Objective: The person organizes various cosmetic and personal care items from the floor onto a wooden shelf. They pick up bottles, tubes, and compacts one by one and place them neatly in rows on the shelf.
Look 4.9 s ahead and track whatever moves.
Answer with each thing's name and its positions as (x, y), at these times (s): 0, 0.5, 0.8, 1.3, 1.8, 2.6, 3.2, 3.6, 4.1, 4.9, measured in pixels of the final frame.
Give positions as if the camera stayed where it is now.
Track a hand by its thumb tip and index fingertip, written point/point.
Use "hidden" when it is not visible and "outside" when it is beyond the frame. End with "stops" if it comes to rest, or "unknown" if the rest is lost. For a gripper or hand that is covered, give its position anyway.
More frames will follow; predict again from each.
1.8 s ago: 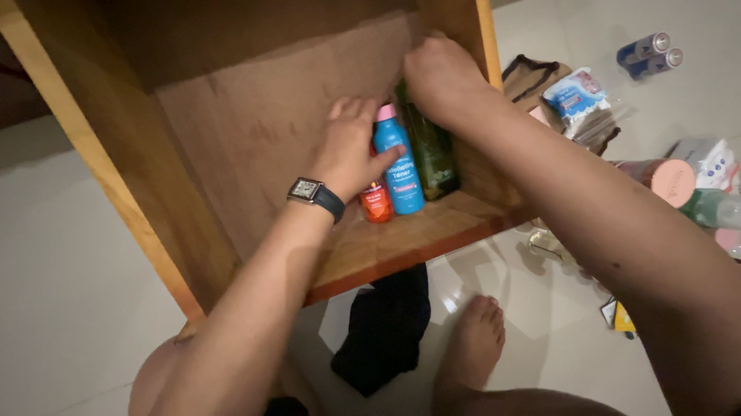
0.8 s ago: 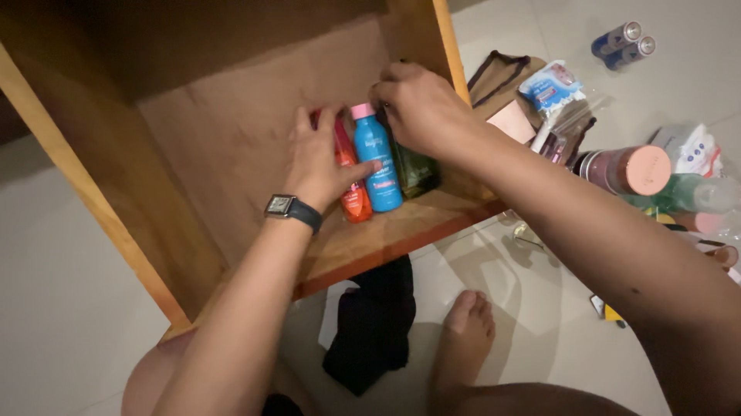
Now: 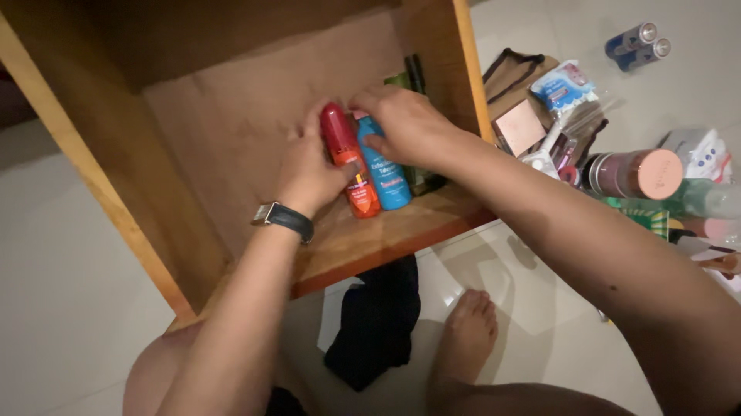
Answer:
clear green toner bottle: (703, 198) (703, 198) (703, 198) (703, 198) (703, 198) (703, 198) (699, 179) outside (396, 103) (328, 178)
olive green bottle: (412, 133) (412, 133) (414, 140) (421, 147) (412, 111) stops
left hand: (357, 168)/(325, 98) (357, 166)/(325, 96) (358, 164)/(325, 99) (357, 154)/(326, 100) (363, 158)/(325, 99) (552, 190)/(574, 131) (618, 224)/(638, 207) (648, 191)/(671, 65) (427, 162)/(374, 94) (345, 178)/(312, 167)
right hand: (370, 142)/(352, 106) (375, 132)/(357, 89) (389, 83)/(371, 67) (390, 85)/(397, 81) (389, 96)/(385, 67) (624, 119)/(621, 107) (692, 188)/(724, 158) outside (419, 42)/outside (291, 129)/(296, 112)

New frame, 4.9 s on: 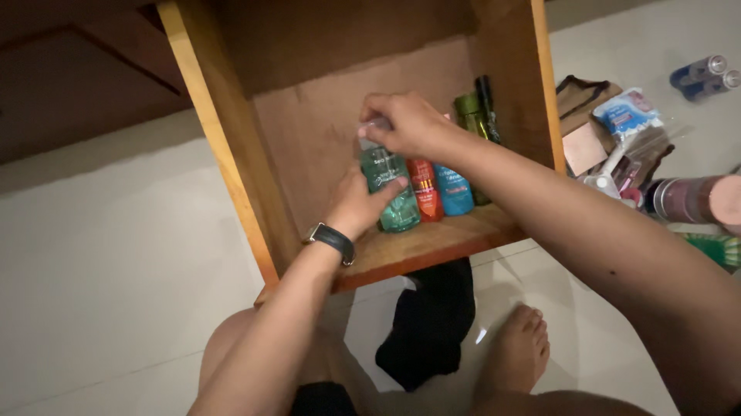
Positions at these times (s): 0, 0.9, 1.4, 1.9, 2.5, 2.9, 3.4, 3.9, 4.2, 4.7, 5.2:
black bottle with silver cap: (729, 274) (729, 274) (729, 274) (693, 261) (418, 117) (337, 167) (345, 186) (348, 173) stops
left hand: (404, 184)/(371, 172) (439, 147)/(420, 121) (666, 220)/(670, 203) (680, 249)/(686, 238) (421, 155)/(406, 105) (346, 162)/(326, 155) (355, 183)/(322, 166) (368, 161)/(335, 126) (581, 210)/(592, 187) (641, 268)/(661, 250) (658, 278)/(687, 259)
right hand: (362, 134)/(367, 119) (478, 172)/(467, 153) (733, 213)/(734, 195) (673, 272)/(698, 252) (408, 108)/(416, 35) (315, 146)/(314, 99) (332, 162)/(323, 145) (475, 107)/(480, 76) (663, 177)/(653, 149) outside outside

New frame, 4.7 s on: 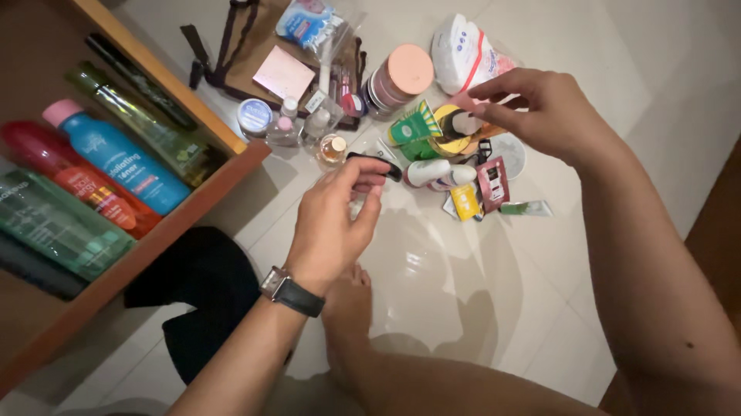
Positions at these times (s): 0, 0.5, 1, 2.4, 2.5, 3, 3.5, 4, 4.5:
small copper serum bottle: (502, 127) (502, 127) (502, 127) (418, 203) (409, 207) (396, 204) (228, 190) (4, 340) (49, 312)
left hand: (375, 193)/(381, 168) (390, 195)/(398, 166) (396, 203)/(404, 177) (417, 240)/(377, 150) (416, 240)/(376, 144) (417, 241)/(375, 134) (230, 225)/(141, 142) outside (59, 305)/outside
right hand: (478, 108)/(475, 97) (521, 110)/(499, 89) (526, 120)/(522, 95) (414, 207)/(395, 184) (406, 207)/(394, 193) (412, 174)/(394, 180) (259, 183)/(234, 169) (14, 285)/outside outside

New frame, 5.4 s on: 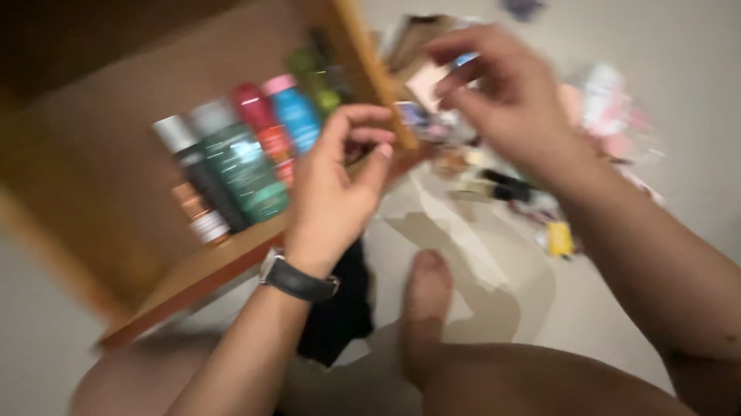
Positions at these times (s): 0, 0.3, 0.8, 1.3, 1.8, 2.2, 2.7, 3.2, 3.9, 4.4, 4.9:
jar with copper lid: hidden hidden hidden hidden hidden (584, 186) (563, 172) (483, 193) (426, 213) (224, 242) (182, 259)
left hand: (387, 146)/(384, 114) (541, 168)/(555, 138) (560, 193)/(568, 173) (550, 224)/(558, 210) (546, 230)/(554, 217) (545, 234)/(555, 222) (508, 152)/(537, 174) (429, 167)/(476, 185) (419, 270)/(416, 175) (240, 276)/(191, 215) (184, 278)/(151, 245)
right hand: (442, 91)/(432, 52) (703, 118)/(712, 100) (609, 175)/(619, 142) (597, 165)/(612, 143) (651, 160)/(657, 149) (561, 180)/(583, 162) (572, 213)/(627, 144) (477, 231)/(515, 148) (434, 238)/(422, 168) (273, 293)/(227, 215) (296, 247)/(268, 211)

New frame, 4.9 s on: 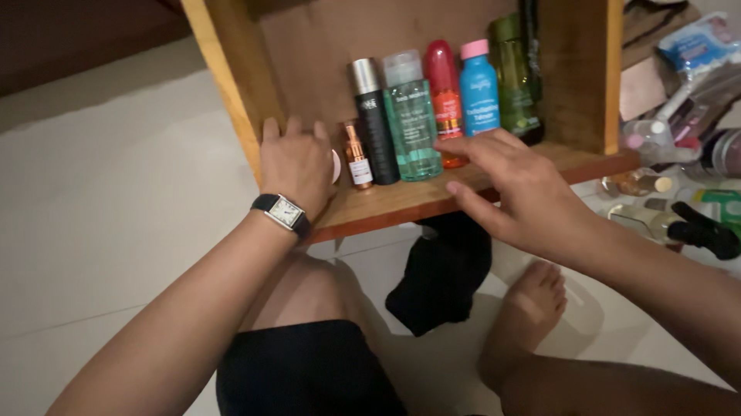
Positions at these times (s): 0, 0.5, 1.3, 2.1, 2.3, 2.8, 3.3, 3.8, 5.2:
jar with copper lid: (328, 168) (320, 180) (307, 169) stops
jar with peach lid: outside outside hidden outside (606, 149) (304, 120) (301, 126) (292, 129) (290, 120)
pink jar with white lettering: hidden hidden hidden hidden (737, 142) (737, 142) (737, 142) (737, 142) (698, 113)
left hand: (327, 184)/(313, 146) (320, 176)/(309, 156) (656, 204)/(677, 164) (685, 163)/(658, 121) (601, 148)/(587, 115) (304, 117)/(305, 91) (297, 105)/(313, 95) (290, 105)/(297, 94) (685, 124)/(657, 90)
right hand: (459, 191)/(446, 147) (483, 194)/(453, 163) outside (709, 177)/outside (596, 196)/(619, 100) (465, 171)/(450, 111) (447, 172)/(433, 131) (475, 166)/(464, 123) (653, 170)/outside

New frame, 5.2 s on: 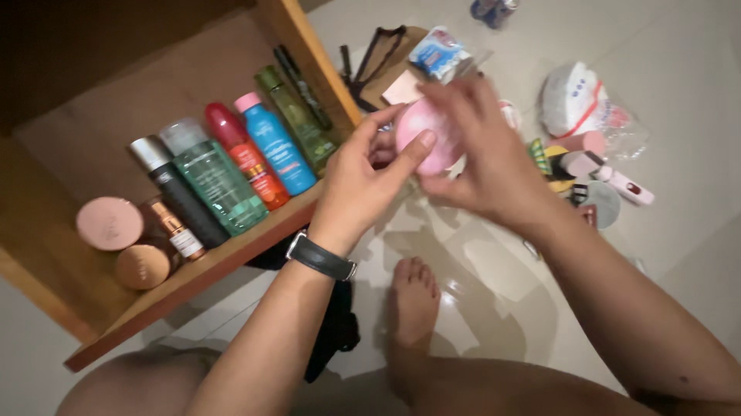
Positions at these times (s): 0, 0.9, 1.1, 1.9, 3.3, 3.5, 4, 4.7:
pink jar with white lettering: (427, 136) (81, 204) (76, 200) (89, 217) (57, 197) stops
round tin with white and pink label: hidden hidden hidden (441, 163) (494, 118) (475, 112) (242, 213) (61, 151)
left hand: (425, 146)/(404, 120) (59, 201)/(71, 175) (60, 199)/(63, 173) (69, 187)/(67, 166) (401, 198)/(416, 162) (393, 190)/(395, 154) (270, 205)/(262, 173) (85, 134)/(76, 113)
right hand: (426, 185)/(429, 90) (299, 220)/(260, 165) (303, 217)/(269, 169) (316, 230)/(288, 189) (494, 124)/(504, 106) (480, 124)/(490, 107) (347, 202)/(337, 175) (317, 203)/(314, 201)

